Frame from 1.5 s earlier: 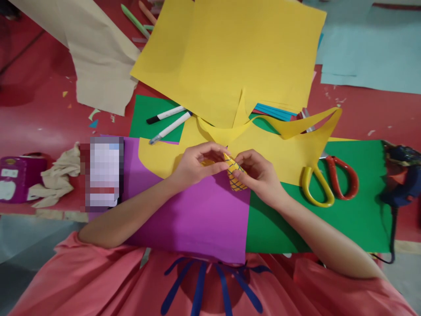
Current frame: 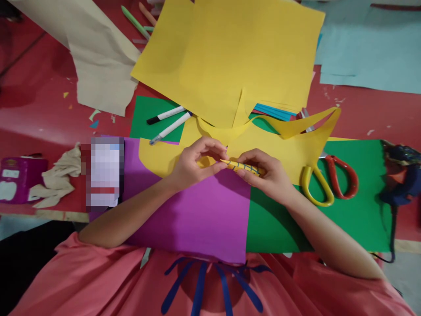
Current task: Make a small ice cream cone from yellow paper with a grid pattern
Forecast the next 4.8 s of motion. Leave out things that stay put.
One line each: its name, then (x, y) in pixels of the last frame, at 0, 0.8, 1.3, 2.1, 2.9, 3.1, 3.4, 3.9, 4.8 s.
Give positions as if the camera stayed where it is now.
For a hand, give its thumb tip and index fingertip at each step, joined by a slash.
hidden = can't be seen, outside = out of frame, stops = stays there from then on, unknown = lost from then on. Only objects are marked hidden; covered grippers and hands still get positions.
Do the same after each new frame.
yellow paper cone with grid pattern: (242, 167) (240, 181) (246, 185) (243, 185) (245, 179) (249, 173) (247, 171) (245, 154) (244, 157)
left hand: (226, 167)/(224, 152) (227, 173)/(233, 169) (227, 166)/(226, 154) (224, 157)/(224, 145) (212, 137)/(205, 152) (210, 141)/(204, 163) (226, 163)/(233, 149) (224, 155)/(223, 152) (231, 169)/(233, 150)
right hand: (236, 170)/(236, 165) (230, 178)/(230, 177) (232, 171)/(235, 173) (231, 171)/(231, 170) (235, 171)/(231, 167) (235, 174)/(230, 169) (236, 173)/(233, 167) (256, 159)/(266, 142) (239, 164)/(237, 156)

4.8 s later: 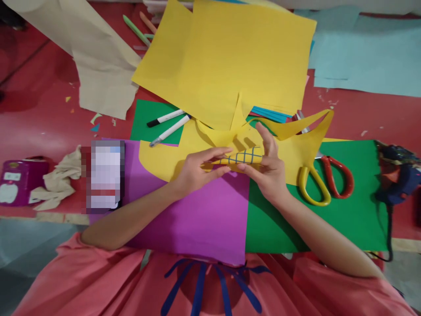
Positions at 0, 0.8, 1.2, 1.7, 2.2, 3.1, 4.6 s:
yellow paper cone with grid pattern: (242, 158) (247, 163) (243, 156) (246, 153) (248, 154) (241, 159) (226, 168)
left hand: (229, 170)/(231, 152) (231, 174)/(235, 162) (225, 154)/(229, 149) (213, 142)/(208, 144) (219, 153)/(213, 149) (225, 171)/(232, 156) (233, 183)/(241, 163)
right hand: (237, 164)/(235, 157) (238, 174)/(233, 171) (254, 154)/(239, 160) (260, 144)/(247, 151) (261, 144)/(249, 150) (254, 148)/(239, 151) (236, 178)/(228, 177)

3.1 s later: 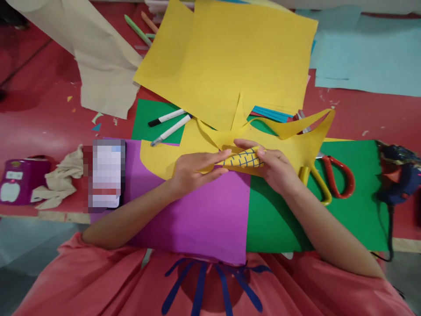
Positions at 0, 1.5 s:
yellow paper cone with grid pattern: (242, 159) (228, 168)
left hand: (226, 170)/(233, 156) (235, 183)/(242, 163)
right hand: (255, 148)/(240, 151) (237, 178)/(230, 176)

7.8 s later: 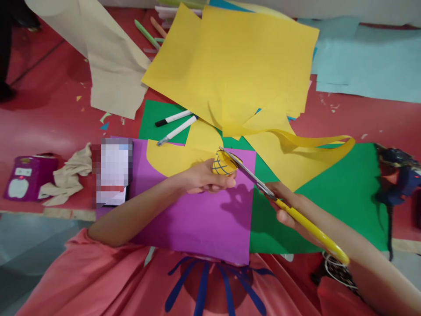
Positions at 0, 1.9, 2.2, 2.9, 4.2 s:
yellow paper cone with grid pattern: (223, 164) (220, 172) (216, 170) (217, 165) (234, 157)
scissors with yellow and red handles: (280, 202) (277, 205) (280, 203) (288, 199) (303, 157)
left hand: (240, 185)/(227, 181) (217, 187)/(215, 197) (211, 177)/(214, 198) (217, 171)/(222, 180) (231, 156)/(232, 156)
right hand: (271, 214)/(261, 197) (272, 221)/(258, 206) unknown

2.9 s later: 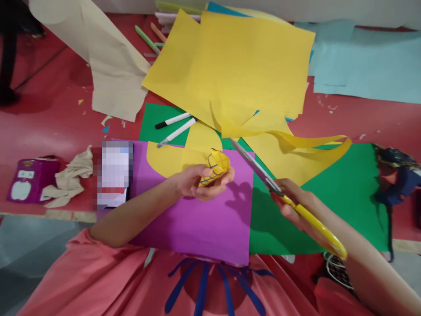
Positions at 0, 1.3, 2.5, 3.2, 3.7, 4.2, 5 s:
yellow paper cone with grid pattern: (216, 167) (232, 159) (223, 154) (222, 150) (223, 150) (227, 152) (234, 165)
scissors with yellow and red handles: (286, 199) (303, 156) stops
long yellow paper scrap strip: (304, 142) (304, 142) (304, 142) (306, 120) (308, 107) (309, 52) (275, 70)
left hand: (216, 172)/(220, 182) (230, 158)/(231, 157) (230, 153)/(225, 152) (232, 153)/(228, 150) (237, 157)/(233, 157) (238, 161)/(234, 155) (232, 174)/(238, 160)
right hand: (274, 205)/(269, 193) (241, 153)/(244, 163) (244, 143)/(245, 134) (277, 137)/(275, 120) (329, 90)/(310, 79) (290, 70)/(279, 56) (239, 176)/(232, 173)

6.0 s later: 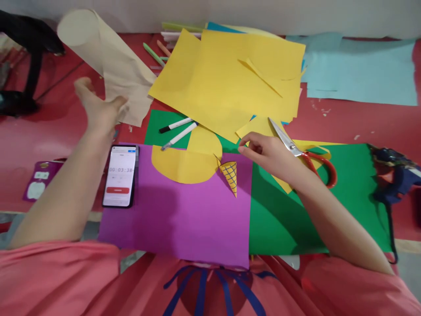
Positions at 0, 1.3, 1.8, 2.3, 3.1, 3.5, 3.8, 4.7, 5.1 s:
beige tissue roll: (87, 42) (118, 61) hidden hidden (211, 146) (214, 148) (213, 147) (207, 156) hidden
left hand: (131, 95)/(98, 79) (125, 76)/(105, 49) unknown
right hand: (237, 150)/(239, 151) (228, 130)/(225, 127) (252, 162)/(248, 156) (249, 188)/(247, 201) (246, 211)/(250, 229) (244, 211)/(243, 232) (245, 213)/(248, 239) (278, 203)/(277, 223) (276, 195)/(271, 209)

